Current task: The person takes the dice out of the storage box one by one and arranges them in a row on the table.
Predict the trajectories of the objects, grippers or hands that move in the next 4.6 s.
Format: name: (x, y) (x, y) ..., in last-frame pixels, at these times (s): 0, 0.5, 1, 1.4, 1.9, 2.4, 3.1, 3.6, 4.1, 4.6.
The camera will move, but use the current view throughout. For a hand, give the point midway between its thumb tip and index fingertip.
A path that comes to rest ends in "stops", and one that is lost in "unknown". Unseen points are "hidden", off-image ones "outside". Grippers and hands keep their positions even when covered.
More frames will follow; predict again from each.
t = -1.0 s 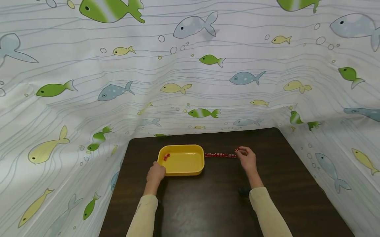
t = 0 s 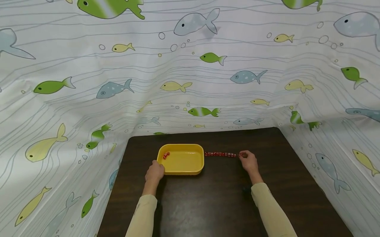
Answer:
right hand: (238, 156) (237, 156) (236, 156) (236, 156) (240, 156) (233, 151) (207, 147) (182, 151) (171, 155) (168, 156)

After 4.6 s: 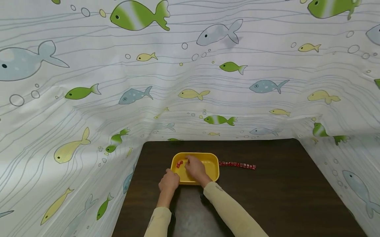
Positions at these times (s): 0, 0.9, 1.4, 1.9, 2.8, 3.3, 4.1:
red die: (181, 162) (181, 162) (183, 164) (186, 162) (194, 160) (204, 160) (216, 157)
right hand: (182, 162) (180, 166) (178, 168) (180, 166) (187, 163) (198, 162) (212, 158)

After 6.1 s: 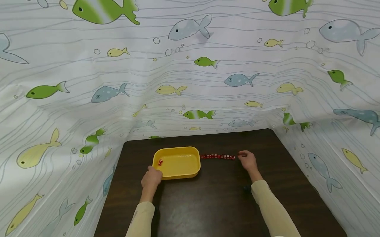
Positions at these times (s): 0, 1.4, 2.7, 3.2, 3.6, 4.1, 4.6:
red die: (161, 161) (161, 161) (161, 161) (161, 161) (161, 164) (166, 163) (169, 161)
right hand: (237, 156) (227, 153) (160, 163) (158, 168) (157, 169) (162, 167) (164, 166)

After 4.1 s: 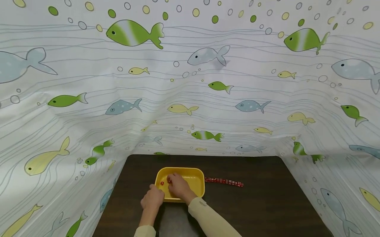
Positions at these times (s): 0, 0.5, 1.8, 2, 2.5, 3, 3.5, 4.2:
red die: (169, 180) (172, 179) (189, 171) (191, 170) (204, 169) (218, 168) (229, 172) (246, 177)
right hand: (165, 185) (167, 183) (185, 173) (188, 172) (200, 170) (214, 169) (226, 173) (244, 179)

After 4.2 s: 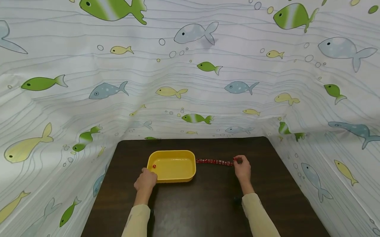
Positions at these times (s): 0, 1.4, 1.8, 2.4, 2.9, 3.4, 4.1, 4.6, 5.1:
right hand: (233, 161) (233, 164) (232, 164) (216, 154) (193, 150) (169, 161) (155, 168) (150, 170) (151, 174)

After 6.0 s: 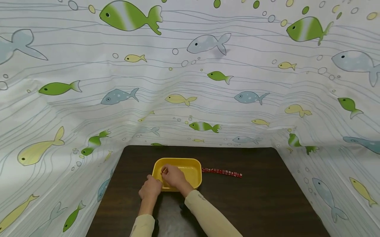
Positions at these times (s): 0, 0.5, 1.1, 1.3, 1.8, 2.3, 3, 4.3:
red die: (163, 172) (168, 168) (177, 158) (183, 157) (200, 156) (224, 158) (245, 168) (245, 173)
right hand: (158, 176) (163, 169) (173, 160) (179, 158) (197, 157) (221, 159) (242, 169) (242, 174)

